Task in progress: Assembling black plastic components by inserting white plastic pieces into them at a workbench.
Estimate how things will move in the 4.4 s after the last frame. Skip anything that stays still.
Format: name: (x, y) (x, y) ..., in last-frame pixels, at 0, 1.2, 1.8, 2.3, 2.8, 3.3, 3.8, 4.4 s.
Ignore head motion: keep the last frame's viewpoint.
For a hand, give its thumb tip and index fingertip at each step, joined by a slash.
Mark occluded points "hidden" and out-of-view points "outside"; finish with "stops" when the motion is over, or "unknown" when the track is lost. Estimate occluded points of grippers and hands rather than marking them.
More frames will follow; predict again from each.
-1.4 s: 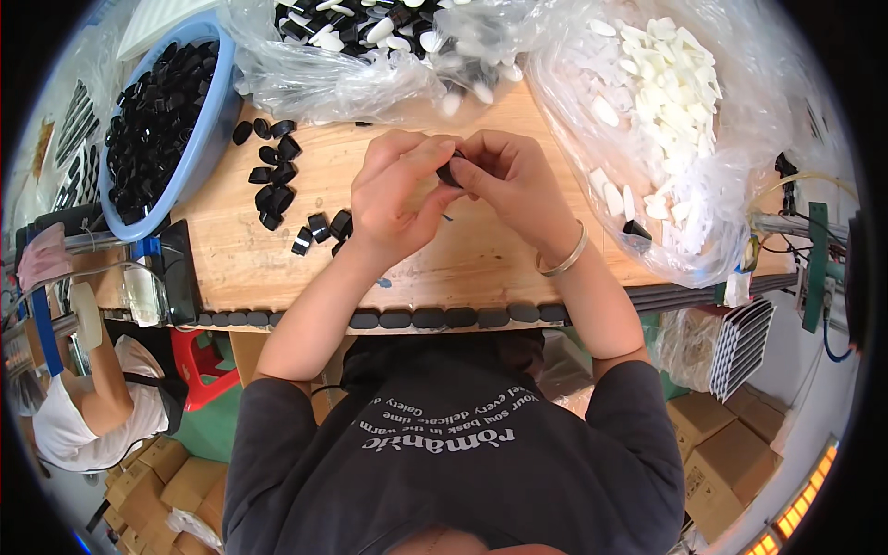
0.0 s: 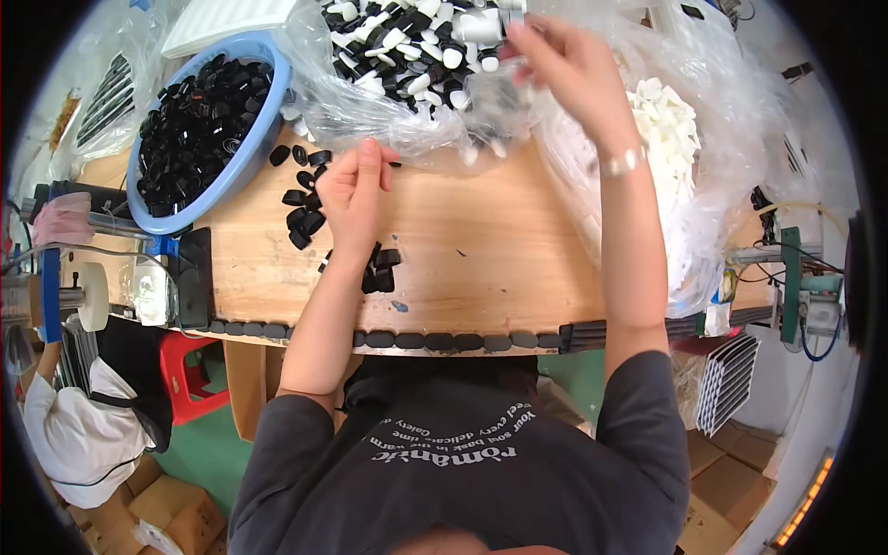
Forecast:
black oval plastic ring: (395, 164) (418, 183) (463, 194) (460, 194) (488, 172) (501, 172) stops
white oval plastic insert: hidden (594, 161) (525, 156) (479, 190) (501, 174) (512, 179) stops
left hand: (375, 148)/(388, 145) (417, 191)/(414, 176) (455, 204)/(450, 196) (464, 205)/(463, 177) (472, 186)/(468, 170) (485, 188)/(476, 186) stops
right hand: (503, 52)/(507, 50) (607, 161)/(609, 150) (526, 158)/(528, 146) (474, 195)/(475, 184) (494, 182)/(486, 167) (503, 180)/(497, 169) (510, 177)/(502, 171) (514, 177)/(506, 172)

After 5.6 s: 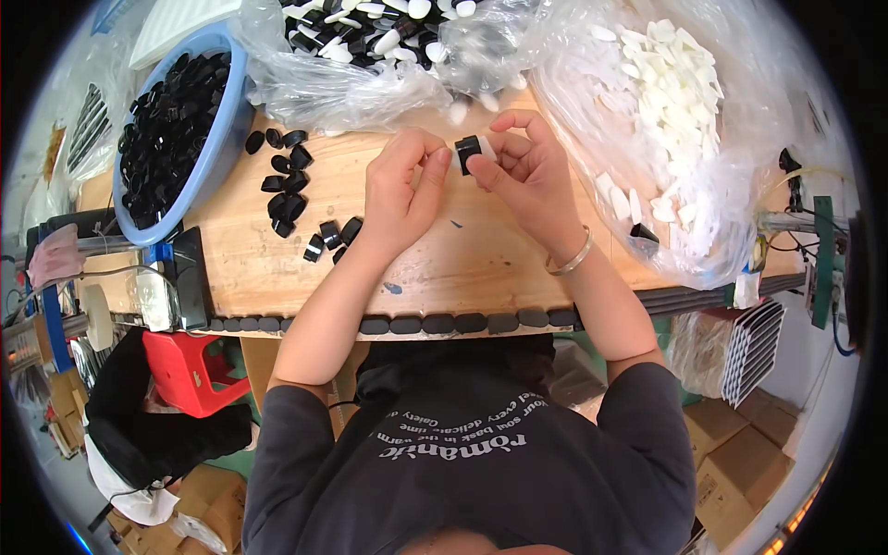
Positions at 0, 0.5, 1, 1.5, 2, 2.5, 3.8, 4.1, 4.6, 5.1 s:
black oval plastic ring: (468, 153) (469, 158) (461, 153) (474, 142) (463, 158) (467, 153) (461, 162) (459, 166) (462, 170) (467, 160)
white oval plastic insert: (486, 147) (483, 153) (475, 154) (460, 156) (437, 165) (446, 162) hidden (437, 167) (455, 170) hidden
left hand: (446, 156)/(444, 159) (446, 163)/(441, 170) (447, 164)/(445, 171) (460, 170)/(458, 174) (443, 171)/(445, 167) (448, 169)/(454, 166) (449, 175)/(453, 165) (442, 174)/(450, 163) (442, 179)/(450, 168) (457, 177)/(457, 140)
right hand: (471, 164)/(487, 124) (474, 169)/(491, 134) (467, 169)/(484, 149) (473, 163)/(482, 145) (471, 176)/(474, 161) (468, 174)/(478, 156) (464, 181)/(472, 161) (463, 181)/(470, 164) (467, 184)/(473, 171) (461, 178)/(472, 163)

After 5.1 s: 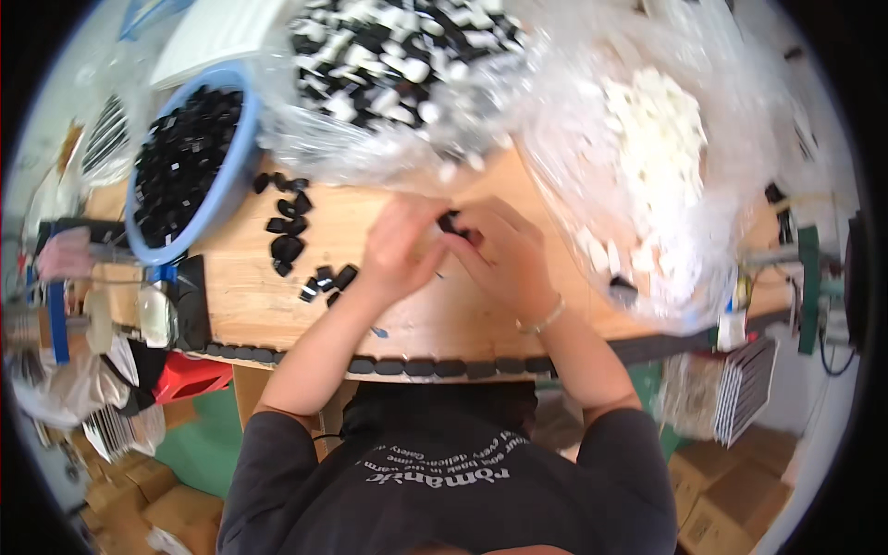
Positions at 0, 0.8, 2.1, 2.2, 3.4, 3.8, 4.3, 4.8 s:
black oval plastic ring: (452, 223) (480, 202) hidden hidden (464, 194) (473, 204) (466, 216) (464, 224)
left hand: (444, 238)/(445, 205) (477, 228)/(469, 200) (484, 196)/(469, 182) (482, 197)/(467, 182) (459, 216)/(454, 191) (472, 229)/(465, 202) (469, 233)/(476, 207) (467, 241)/(474, 206)
right hand: (446, 240)/(457, 227) (487, 208)/(491, 207) (469, 185)/(478, 183) (473, 185)/(482, 183) (461, 204)/(471, 200) (472, 214)/(481, 208) (466, 219)/(476, 213) (461, 232)/(471, 225)

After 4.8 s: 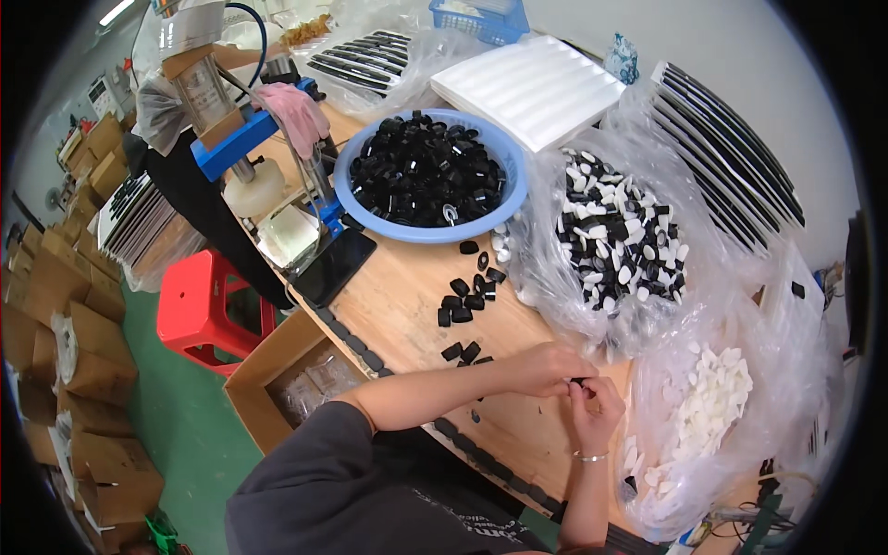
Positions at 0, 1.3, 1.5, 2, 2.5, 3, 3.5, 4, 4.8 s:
black oval plastic ring: (579, 382) (568, 367) (568, 366) (569, 365) (571, 364) (569, 377) (570, 368) stops
thin translucent white plastic piece: hidden hidden hidden hidden hidden hidden (678, 365) (581, 371) (604, 374)
left hand: (570, 393)/(595, 375) (552, 372)/(579, 359) (549, 372)/(577, 358) (555, 372)/(578, 357) (560, 370)/(580, 350) (561, 387)/(584, 367) (562, 380)/(581, 356) stops
right hand: (573, 384)/(583, 385) (560, 382)/(570, 385) (560, 381)/(571, 384) (563, 377)/(572, 382) (570, 382)/(582, 379) (663, 362)/(664, 352) (683, 366)/(682, 355) (587, 378)/(588, 375) (605, 384)/(610, 377)

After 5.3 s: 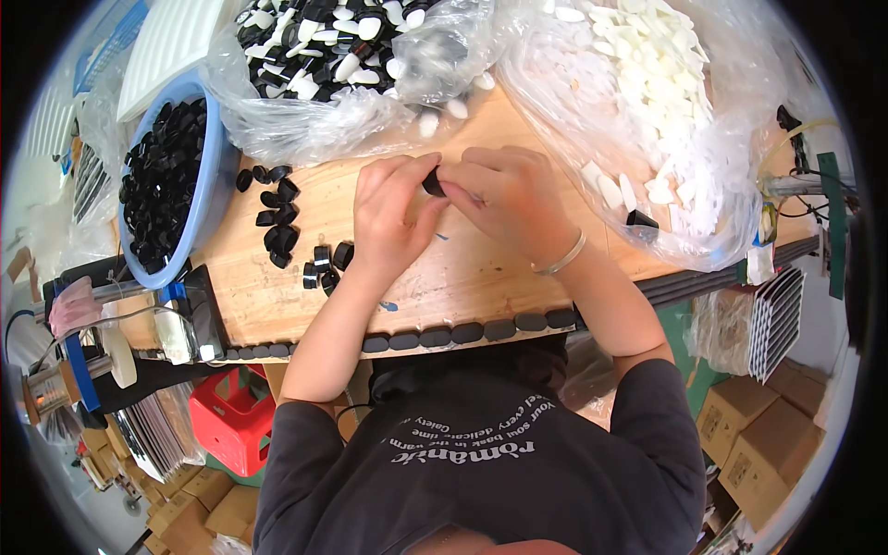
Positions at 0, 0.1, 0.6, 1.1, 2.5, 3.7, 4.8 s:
black oval plastic ring: (434, 182) (436, 184) (430, 180) (416, 167) (426, 173) (423, 182) (427, 189)
white oval plastic insert: hidden hidden hidden (412, 170) (421, 179) (415, 193) hidden
thin translucent white plastic piece: (459, 166) (460, 169) (465, 185) hidden hidden (440, 177) (438, 176)
left hand: (439, 198)/(435, 159) (442, 201)/(437, 162) (434, 198)/(430, 156) (436, 190)/(412, 146) (445, 192)/(423, 153) (440, 197)/(418, 164) (439, 202)/(423, 166)
right hand: (451, 186)/(450, 180) (451, 184)/(449, 180) (443, 179)/(444, 173) (463, 152)/(463, 140) (468, 152)/(462, 142) (434, 187)/(452, 188) (445, 179)/(454, 179)

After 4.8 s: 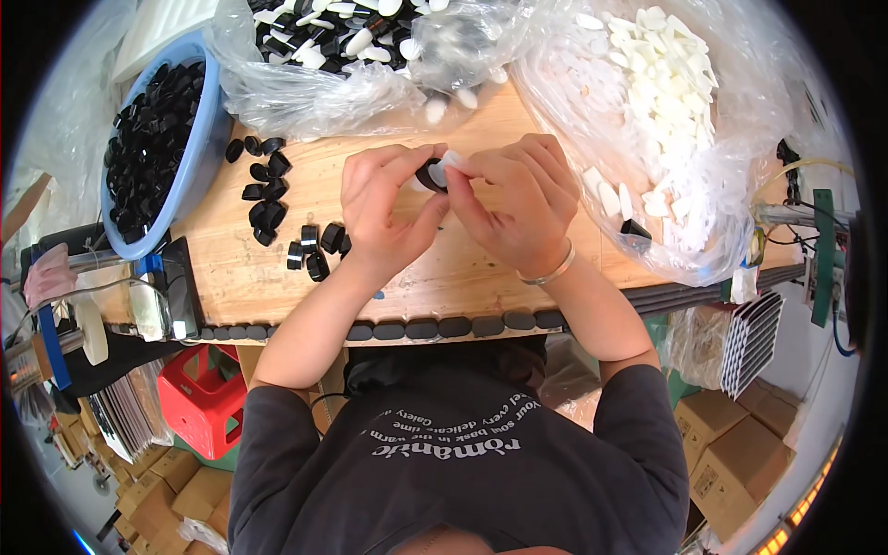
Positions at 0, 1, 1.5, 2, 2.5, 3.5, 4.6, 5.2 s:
thin translucent white plastic piece: (448, 162) (438, 179) (437, 180) (454, 170) (451, 172) (445, 177) (468, 164) (455, 178)
left hand: (440, 190)/(431, 151) (436, 189)/(422, 149) (434, 186)/(419, 146) (452, 190)/(430, 147) (446, 190)/(430, 153) (437, 189)/(427, 151) (460, 196)/(435, 148) (443, 194)/(429, 155)
right hand: (454, 167)/(466, 167) (447, 187)/(457, 186) (444, 191)/(452, 188) (464, 169)/(476, 163) (455, 181)/(472, 184) (443, 187)/(463, 184) (471, 169)/(494, 177) (456, 184)/(476, 189)

